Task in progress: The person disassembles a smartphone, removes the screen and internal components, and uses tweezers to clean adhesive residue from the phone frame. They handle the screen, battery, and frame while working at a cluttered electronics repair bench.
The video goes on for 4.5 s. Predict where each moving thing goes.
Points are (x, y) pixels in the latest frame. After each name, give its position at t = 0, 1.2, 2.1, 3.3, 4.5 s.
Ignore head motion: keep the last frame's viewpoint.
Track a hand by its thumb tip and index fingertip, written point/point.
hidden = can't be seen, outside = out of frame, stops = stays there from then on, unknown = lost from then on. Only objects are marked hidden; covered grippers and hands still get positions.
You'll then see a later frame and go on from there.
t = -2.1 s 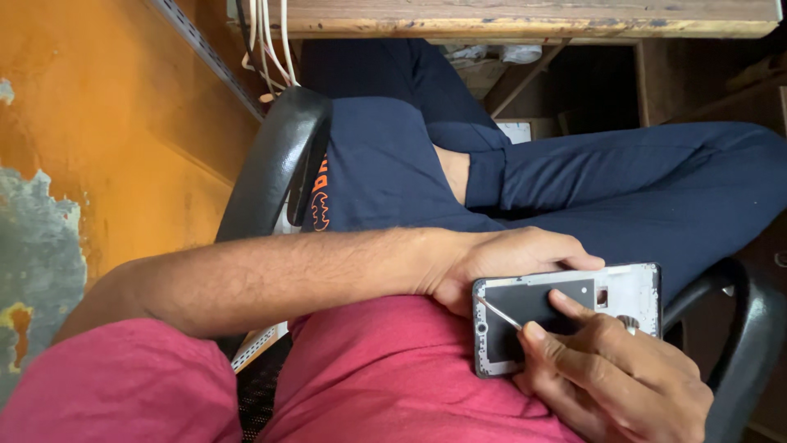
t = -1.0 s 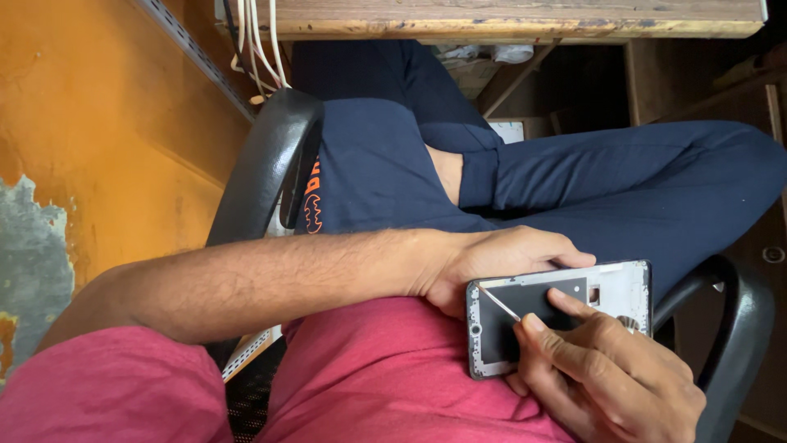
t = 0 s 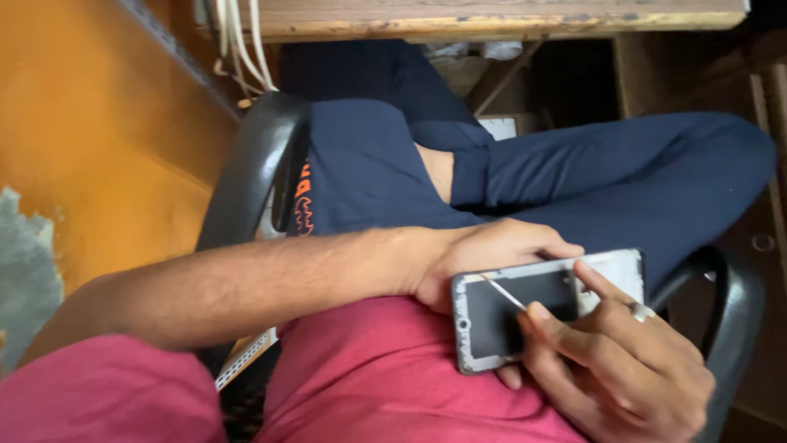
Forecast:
silver and black phone frame: (550, 311) (552, 322) (555, 330) (537, 335) (528, 330)
curved metal tweezers: (529, 311) (551, 286) (560, 291) (638, 295) (737, 339)
left hand: (578, 254)/(592, 328) (584, 265)/(590, 358) (586, 269)/(594, 365) (565, 280)/(562, 376) (569, 265)/(569, 361)
right hand: (526, 313)/(544, 315) (559, 296)/(568, 295) (584, 307)/(604, 303) (653, 311)/(637, 305) outside

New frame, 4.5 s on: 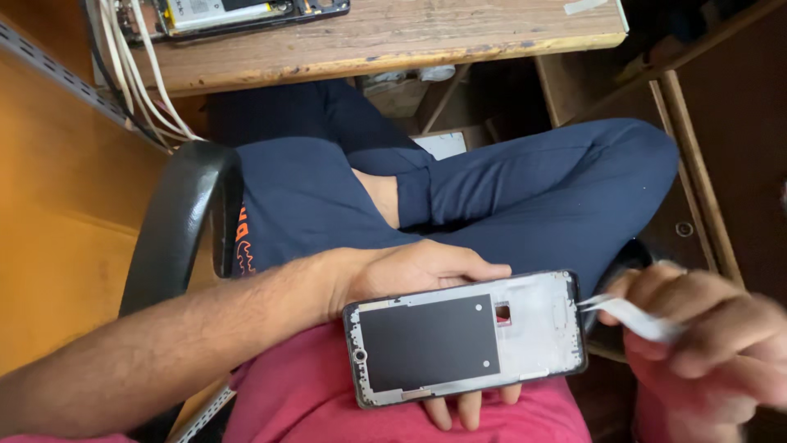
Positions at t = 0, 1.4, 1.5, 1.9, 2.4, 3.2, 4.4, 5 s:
curved metal tweezers: (642, 321) (561, 350) (557, 350) (556, 350) (552, 350) (574, 349) (540, 343) (596, 332)
left hand: (497, 271)/(504, 364) (506, 286)/(507, 383) (506, 286)/(506, 382) (506, 285)/(508, 382) (504, 286)/(504, 385) (508, 289)/(509, 382) (502, 295)/(513, 387) (504, 293)/(506, 386)
right hand: (735, 388)/(684, 346) (522, 345)/(527, 325) (522, 343)/(530, 325) (526, 339)/(532, 317) (517, 340)/(527, 320) (546, 335)/(548, 322) (530, 360)/(524, 322) (582, 349)/(582, 321)

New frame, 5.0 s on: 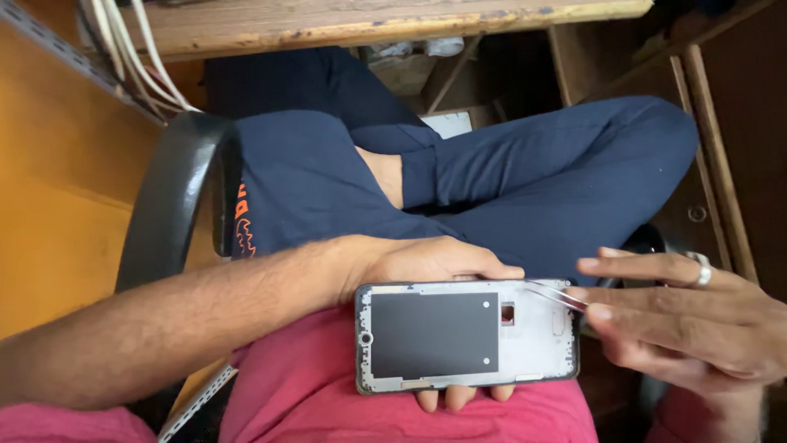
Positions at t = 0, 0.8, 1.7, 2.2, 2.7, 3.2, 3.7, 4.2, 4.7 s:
curved metal tweezers: (609, 317) (701, 218) (500, 346) (560, 335) (608, 299) (588, 310) (587, 311) (599, 313) (585, 315)
right hand: (593, 335)/(595, 306) (677, 196)/(677, 178) (515, 395)/(476, 341) (572, 376)/(551, 318) (574, 308)/(574, 275) (539, 289)/(547, 278) (533, 291)/(543, 280) (536, 290)/(548, 282) (528, 293)/(540, 290)

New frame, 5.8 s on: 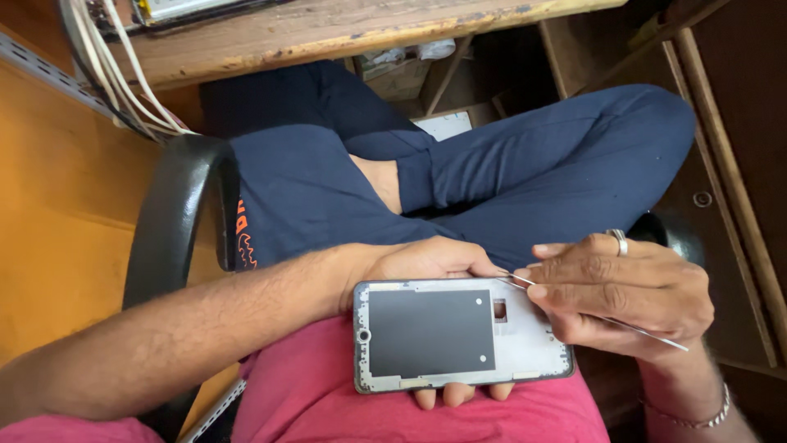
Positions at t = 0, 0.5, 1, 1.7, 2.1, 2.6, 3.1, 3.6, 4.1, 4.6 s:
silver and black phone frame: (464, 333) (463, 335) (463, 336) (471, 330) (476, 325) (478, 324) (476, 326) (475, 326) (471, 331) (467, 331)
curved metal tweezers: (592, 313) (586, 313) (582, 312) (560, 311) (546, 311) (541, 314) (536, 320) (569, 313) (543, 321) (617, 312)
right hand: (530, 298)/(540, 285) (527, 300)/(537, 292) (522, 298)/(532, 290) (513, 316)/(509, 287) (501, 308)/(493, 279) (492, 306)/(487, 278) (483, 308)/(478, 280) (514, 313)/(501, 283) (504, 329)/(486, 291) (564, 309)/(558, 279)

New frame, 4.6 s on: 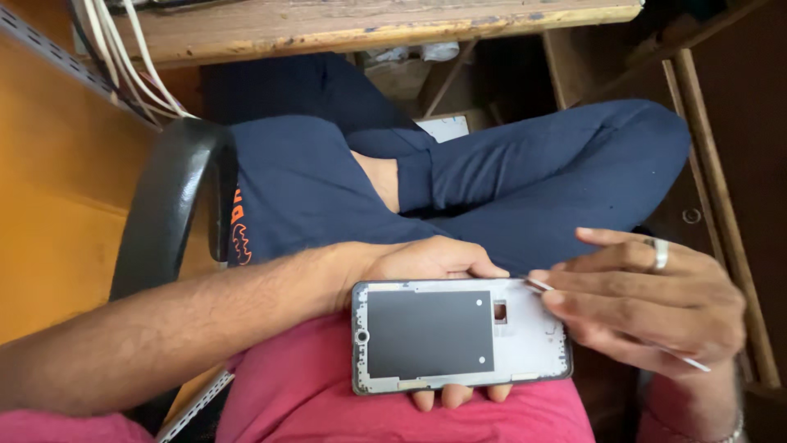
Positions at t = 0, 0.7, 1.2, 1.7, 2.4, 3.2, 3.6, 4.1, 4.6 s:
curved metal tweezers: (612, 324) (608, 317) (605, 319) (603, 318) (618, 313) (596, 312) (644, 295) (561, 328) (570, 328)
right hand: (560, 319)/(556, 288) (550, 302)/(561, 280) (543, 309)/(553, 287) (542, 302)/(550, 284) (559, 299)/(568, 280) (540, 300)/(545, 285) (602, 294)/(598, 265) (521, 350)/(499, 298) (502, 369)/(497, 294)

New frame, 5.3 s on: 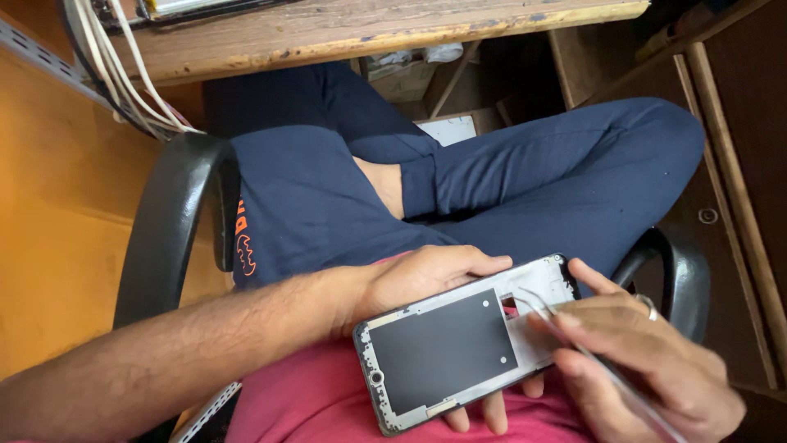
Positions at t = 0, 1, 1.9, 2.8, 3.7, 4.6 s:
curved metal tweezers: (593, 359) (596, 327) (599, 348) (606, 331) (586, 344) (582, 356)
left hand: (502, 263)/(524, 355) (506, 255)/(539, 259) (494, 234)/(501, 267) (508, 242)/(532, 242) (496, 284)/(490, 275) (503, 234)/(565, 296)
right hand: (562, 337)/(562, 314) (571, 331)/(592, 294) (565, 340)/(573, 317) (588, 329)/(586, 307) (568, 336)/(571, 318) (548, 332)/(564, 314)

